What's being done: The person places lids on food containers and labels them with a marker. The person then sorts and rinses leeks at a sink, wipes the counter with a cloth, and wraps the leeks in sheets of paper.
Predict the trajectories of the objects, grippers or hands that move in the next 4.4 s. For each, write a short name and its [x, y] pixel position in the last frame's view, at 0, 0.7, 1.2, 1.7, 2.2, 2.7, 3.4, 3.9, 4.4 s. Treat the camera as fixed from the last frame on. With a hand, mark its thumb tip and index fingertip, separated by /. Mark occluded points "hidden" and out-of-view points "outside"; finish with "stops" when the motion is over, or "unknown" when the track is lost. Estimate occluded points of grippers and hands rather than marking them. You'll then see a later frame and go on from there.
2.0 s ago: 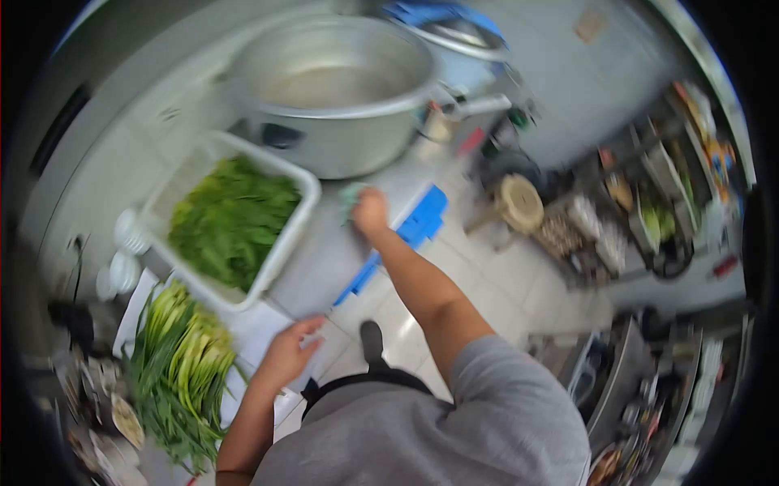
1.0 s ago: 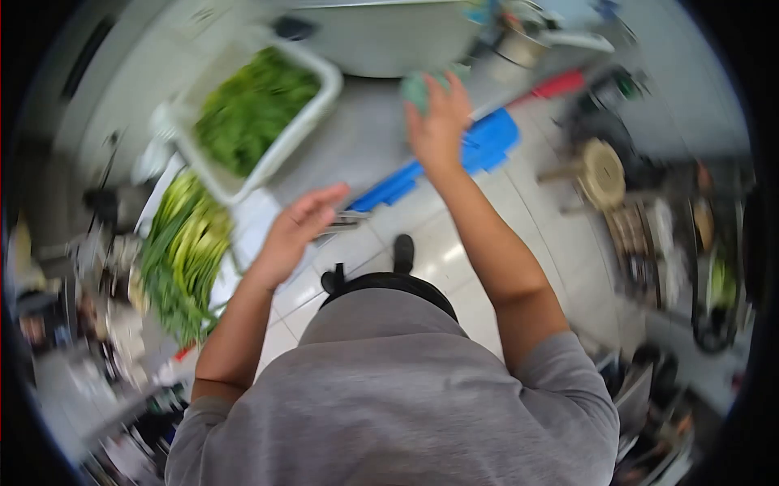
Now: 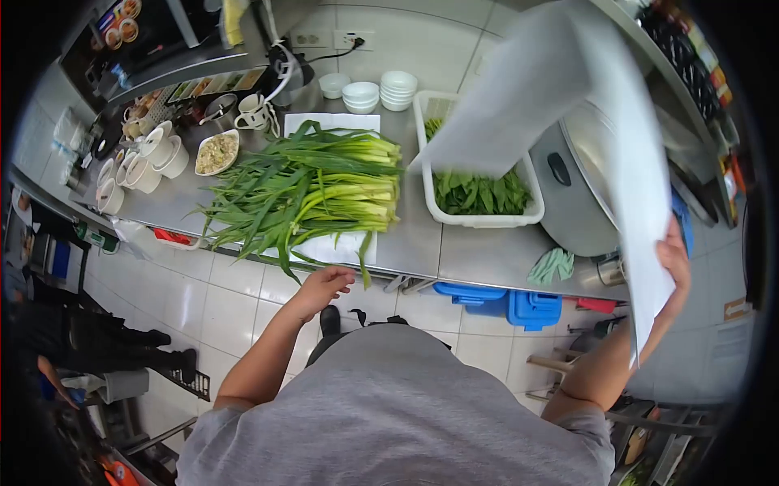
bunch of leeks: [307, 188] [307, 188] [307, 188] [304, 188] [311, 175] [315, 173] [301, 178] [312, 183] [305, 194]
white paper sheet: [584, 109] [505, 175] stops
white paper sheet: [335, 243] [335, 243] [324, 245] [326, 222] [327, 204] [310, 203] [319, 194] [330, 205] [323, 211]
left hand: [347, 273]/[353, 271] [309, 269]/[317, 255] [290, 246]/[295, 239] [286, 206]/[281, 200] [289, 180]/[283, 180] [291, 177]/[290, 180] [308, 206]/[317, 179] [305, 211]/[325, 184] [320, 222]/[331, 183]
right hand: [666, 243]/[648, 195] [373, 255]/[368, 237] [349, 250]/[347, 241] [376, 208]/[372, 209] [369, 186]/[373, 179] [331, 202]/[339, 183] [338, 172]/[346, 163] [361, 212]/[355, 184] [341, 179]/[341, 163]

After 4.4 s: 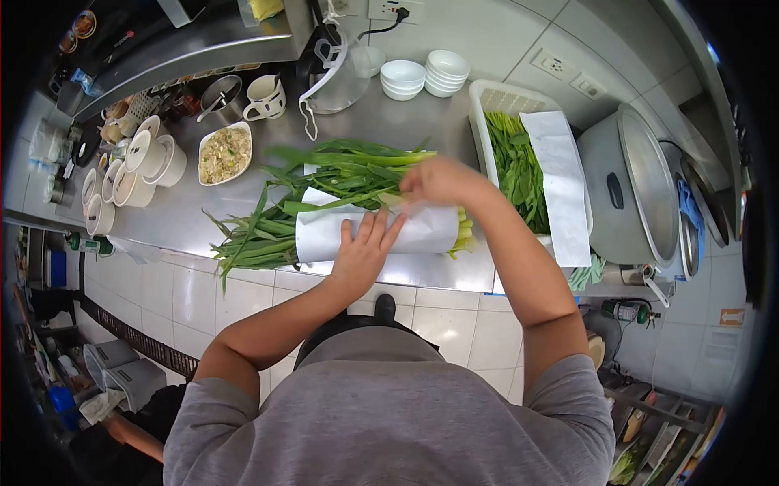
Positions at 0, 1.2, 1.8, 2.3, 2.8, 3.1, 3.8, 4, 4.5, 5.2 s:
bunch of leeks: [347, 204] [342, 220] [342, 224] [324, 218] [346, 221] [346, 221] [357, 211] [366, 212] [368, 228] [360, 241]
white paper sheet: [377, 231] [379, 229] [379, 234] [377, 224] [380, 226] [385, 225] [378, 232] [381, 235] [378, 250] [368, 255]
left hand: [380, 251]/[399, 211] [401, 255]/[379, 185] [399, 263]/[387, 191] [390, 261]/[380, 202] [393, 257]/[385, 197] [392, 258]/[385, 198] [393, 166]/[389, 151] [409, 175]/[405, 162] [422, 177]/[415, 167] [370, 228]/[376, 205]
right hand: [413, 207]/[407, 182] [384, 192]/[385, 193] [371, 186]/[369, 188] [397, 223]/[402, 192] [408, 251]/[405, 198] [380, 174]/[383, 164] [390, 193]/[400, 196] [390, 193]/[401, 195] [396, 222]/[407, 232] [391, 224]/[397, 226]

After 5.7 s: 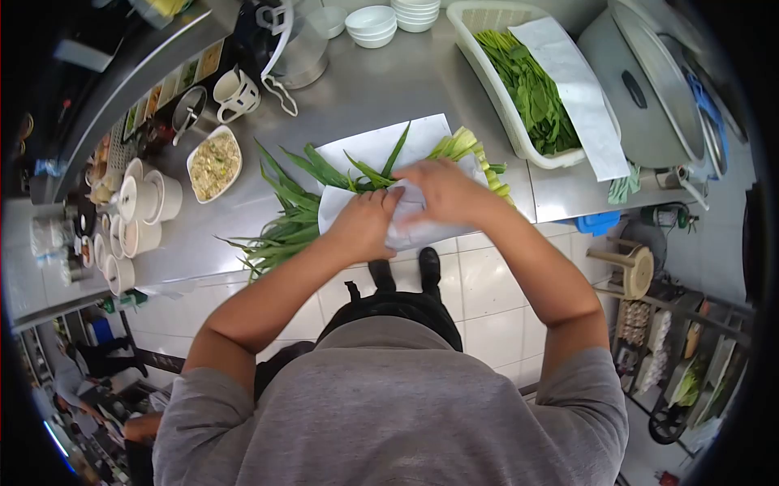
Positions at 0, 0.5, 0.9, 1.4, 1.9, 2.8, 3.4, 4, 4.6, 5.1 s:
bunch of leeks: [371, 204] [344, 222] [353, 210] [396, 183] [412, 176] [401, 177] [389, 165] [397, 157] [404, 153] [403, 150]
white paper sheet: [576, 95] [576, 95] [576, 95] [576, 95] [576, 95] [576, 95] [576, 95] [576, 95] [564, 68] [552, 57]
white paper sheet: [396, 209] [380, 210] [383, 206] [405, 196] [401, 196] [384, 194] [390, 179] [380, 168] [395, 155] [395, 153]
left hand: [392, 249]/[397, 189] [329, 273]/[349, 273] [266, 206]/[302, 199] [320, 148]/[309, 164] [334, 156]/[334, 142] [385, 161]/[391, 168] [374, 210]/[372, 152] [364, 184]/[373, 153] [385, 194]/[394, 122] [384, 193]/[392, 120]
right hand: [408, 218]/[404, 172] [425, 239]/[404, 186] [424, 240]/[405, 191] [432, 235]/[416, 197] [437, 232]/[422, 202] [418, 224]/[396, 152] [412, 198]/[393, 144] [419, 185]/[389, 133] [553, 76]/[565, 66] [560, 78]/[565, 78]

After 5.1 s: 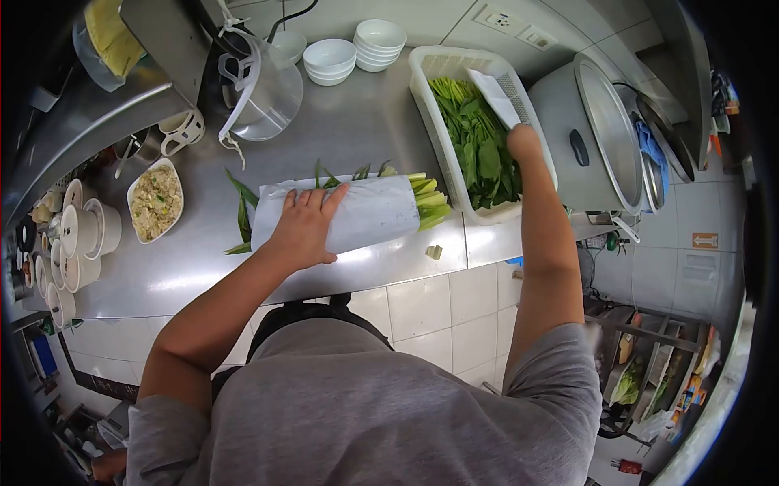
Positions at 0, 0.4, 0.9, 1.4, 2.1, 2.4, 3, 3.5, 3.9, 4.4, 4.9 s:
bunch of leeks: [349, 213] [348, 213] [347, 212] [313, 224] [322, 209] [333, 210] [359, 201] [361, 178] [339, 208] [323, 248] [337, 243]
white paper sheet: [502, 107] [524, 119] [544, 79] [373, 224] [358, 228] [356, 233] [350, 208] [352, 197] [348, 211] [337, 238] [347, 237]
white paper sheet: [341, 215] [341, 214] [339, 214] [269, 211] hidden hidden [291, 167] [327, 149] [359, 135] [351, 175] [358, 169]
left hand: [329, 253]/[342, 182] [329, 252]/[342, 181] [329, 251]/[341, 180] [342, 222]/[349, 187] [298, 233]/[309, 202] [321, 215]/[325, 178] [349, 189]/[339, 168] [315, 152]/[350, 169] [317, 157]/[367, 170] [332, 183]/[332, 171] [359, 161]/[358, 150]
right hand: [507, 133]/[512, 132] [538, 118]/[549, 128] [530, 129]/[529, 98] [330, 219]/[336, 186] [303, 195]/[315, 171] [304, 202]/[309, 181] [381, 218]/[363, 212] [346, 221]/[390, 197] [341, 262]/[373, 201] [335, 271]/[321, 240] [336, 268]/[317, 239]

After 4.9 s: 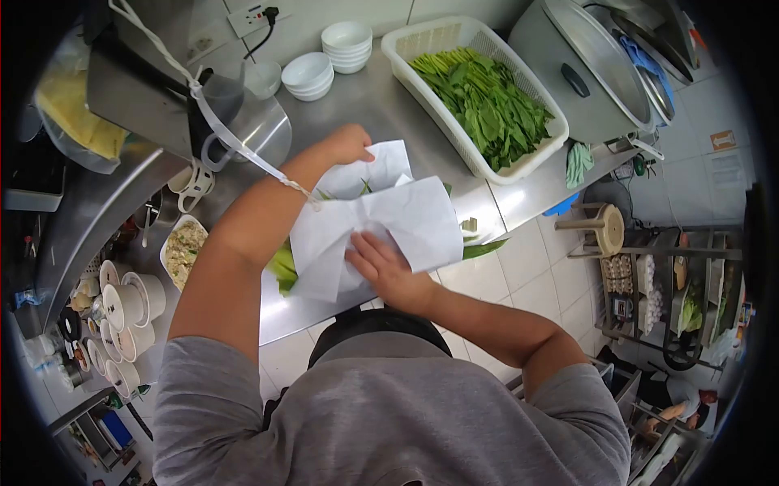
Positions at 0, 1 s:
white paper sheet: [371, 168] [335, 175]
left hand: [370, 160]/[365, 150] [281, 233]/[260, 220]

